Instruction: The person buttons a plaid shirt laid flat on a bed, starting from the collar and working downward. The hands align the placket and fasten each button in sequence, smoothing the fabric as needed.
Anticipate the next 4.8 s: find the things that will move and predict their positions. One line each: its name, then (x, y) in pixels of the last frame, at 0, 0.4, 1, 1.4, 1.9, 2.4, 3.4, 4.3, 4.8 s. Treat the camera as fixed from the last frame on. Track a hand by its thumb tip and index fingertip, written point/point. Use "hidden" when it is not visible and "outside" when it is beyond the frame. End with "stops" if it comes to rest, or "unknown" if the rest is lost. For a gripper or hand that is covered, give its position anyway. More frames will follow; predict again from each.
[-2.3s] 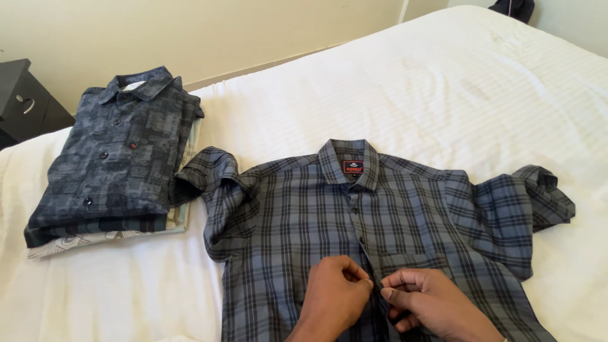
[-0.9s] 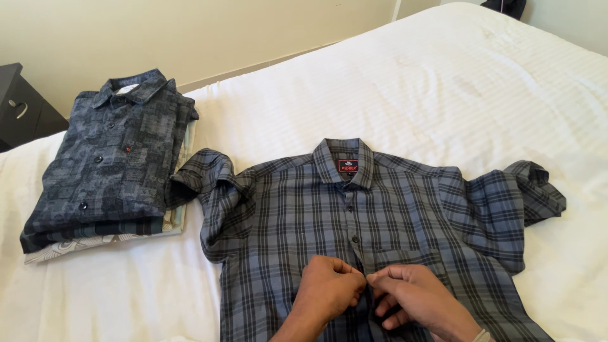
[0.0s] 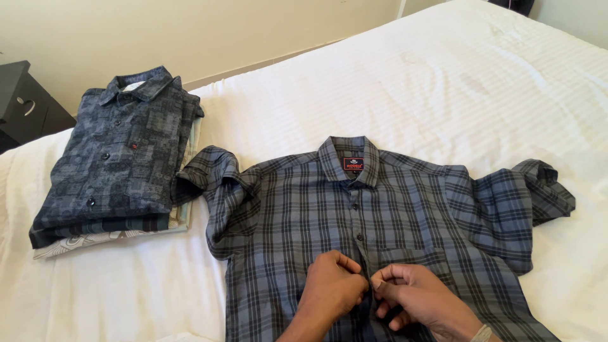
gray and black plaid shirt: (365, 253) (364, 251) (362, 251) (361, 250) (362, 249) (363, 251) (360, 246) (359, 182) (351, 193)
left hand: (362, 282)/(357, 275) (363, 278)/(355, 275) (359, 278)/(351, 270) (361, 283)/(350, 267) (363, 280)/(349, 266) (367, 284)/(353, 268) (359, 297)/(351, 282) (265, 99)/(249, 83) (327, 267)/(315, 244)
right hand: (377, 286)/(372, 291) (368, 287)/(371, 291) (374, 285)/(372, 291) (373, 286)/(373, 290) (375, 289)/(376, 290) (378, 286)/(379, 290) (379, 300)/(379, 295) (432, 94)/(434, 83) (379, 267)/(379, 244)

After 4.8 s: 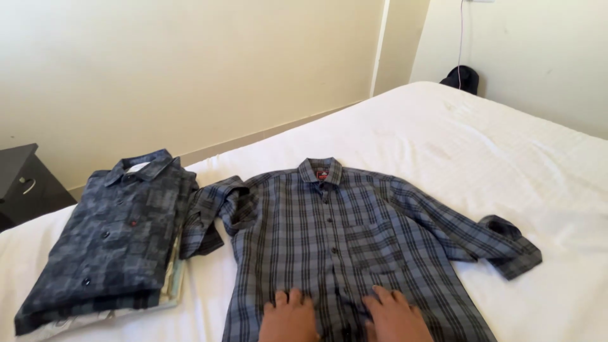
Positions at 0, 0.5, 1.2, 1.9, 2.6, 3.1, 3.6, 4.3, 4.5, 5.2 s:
left hand: (318, 333)/(305, 308) outside (339, 285)/(337, 290) (338, 292)/(339, 289) (339, 290)/(338, 289) (336, 290)/(338, 289) (337, 289)/(334, 296) (336, 290)/(334, 299) (334, 289)/(332, 298) (337, 292)/(337, 298)
right hand: (368, 329)/(367, 304) (362, 311)/(366, 301) (362, 296)/(361, 298) (355, 297)/(352, 297) (351, 291)/(348, 298) (348, 292)/(346, 298) (346, 295)/(344, 301) (345, 294)/(344, 303) (342, 291)/(342, 301) (346, 290)/(347, 301)

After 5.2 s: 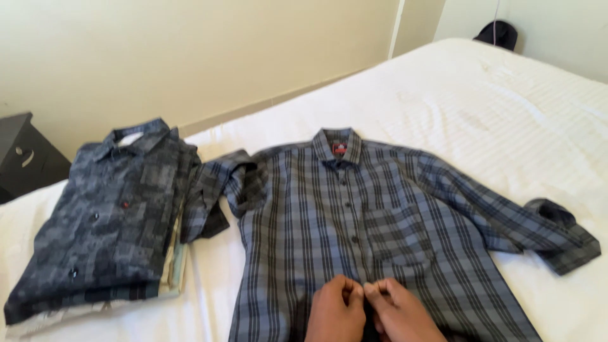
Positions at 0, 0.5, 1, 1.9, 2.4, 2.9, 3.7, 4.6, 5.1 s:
gray and black plaid shirt: (356, 242) (357, 246) (357, 259) (356, 266) (356, 273) stops
left hand: (358, 290)/(357, 296) (267, 273)/(236, 271) (291, 326)/(270, 302) outside outside outside outside outside outside
right hand: (367, 285)/(368, 296) (454, 256)/(461, 254) (436, 312)/(438, 300) outside outside outside outside outside outside

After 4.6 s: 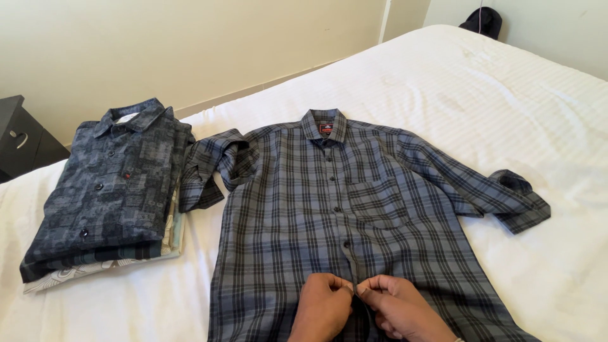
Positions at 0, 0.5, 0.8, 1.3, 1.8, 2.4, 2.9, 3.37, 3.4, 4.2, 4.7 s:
gray and black plaid shirt: (341, 222) (342, 224) (342, 224) (342, 225) (341, 225) (342, 226) (341, 232) (339, 209) (341, 209) (343, 217) (347, 204)
left hand: (350, 286)/(349, 295) (350, 279)/(348, 296) (349, 279)/(348, 298) (351, 290)/(342, 298) (351, 294)/(343, 296) (344, 306)/(345, 276) (308, 281)/(295, 271) (252, 181)/(228, 180) (250, 177)/(234, 176) (318, 322)/(310, 306) (349, 273)/(346, 271)
right hand: (362, 291)/(360, 296) (360, 293)/(361, 295) (360, 287)/(360, 297) (360, 287)/(361, 297) (369, 292)/(367, 296) (370, 309)/(356, 273) (416, 271)/(411, 257) (433, 181)/(446, 184) (433, 173)/(443, 174) (411, 340)/(404, 319) (365, 274)/(375, 264)

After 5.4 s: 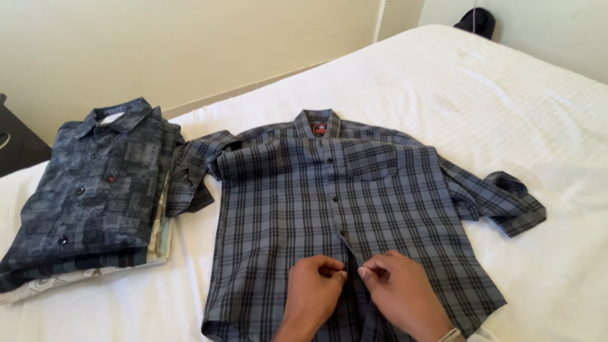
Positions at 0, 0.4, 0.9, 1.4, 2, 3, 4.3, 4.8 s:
gray and black plaid shirt: (339, 214) (336, 217) (337, 216) (340, 212) (340, 211) (339, 212) outside (350, 287)
left hand: (342, 272)/(338, 268) (342, 272)/(340, 270) (344, 270)/(339, 267) (345, 271)/(340, 266) (345, 269)/(338, 263) (344, 268)/(339, 254) outside (224, 267)/(226, 249)
right hand: (362, 272)/(365, 270) (358, 275)/(355, 278) (358, 278)/(357, 283) (360, 271)/(358, 279) (363, 271)/(354, 278) (362, 270)/(362, 277) outside (452, 235)/(456, 226)

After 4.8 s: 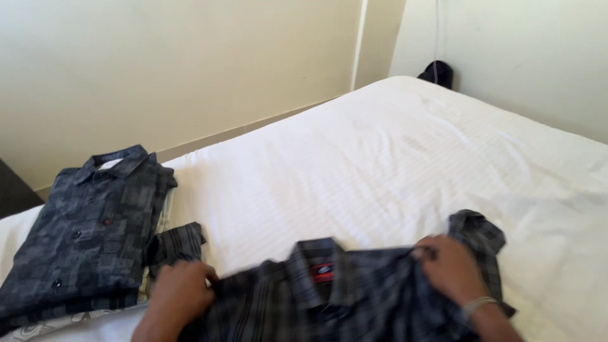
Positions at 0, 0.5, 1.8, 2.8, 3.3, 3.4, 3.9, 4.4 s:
gray and black plaid shirt: (331, 309) (321, 299) (324, 298) (320, 295) stops
left hand: (214, 297)/(216, 280) (236, 268)/(234, 250) (221, 278)/(219, 264) (315, 332)/(312, 278) (315, 330)/(312, 269) (314, 326)/(314, 277) (313, 324)/(313, 273) (316, 324)/(310, 277)
right hand: (417, 256)/(420, 248) (399, 243)/(394, 235) (418, 257)/(420, 255) (334, 294)/(319, 269) (332, 306)/(330, 255) (332, 300)/(333, 257) (332, 296)/(319, 256) (340, 269)/(334, 260)

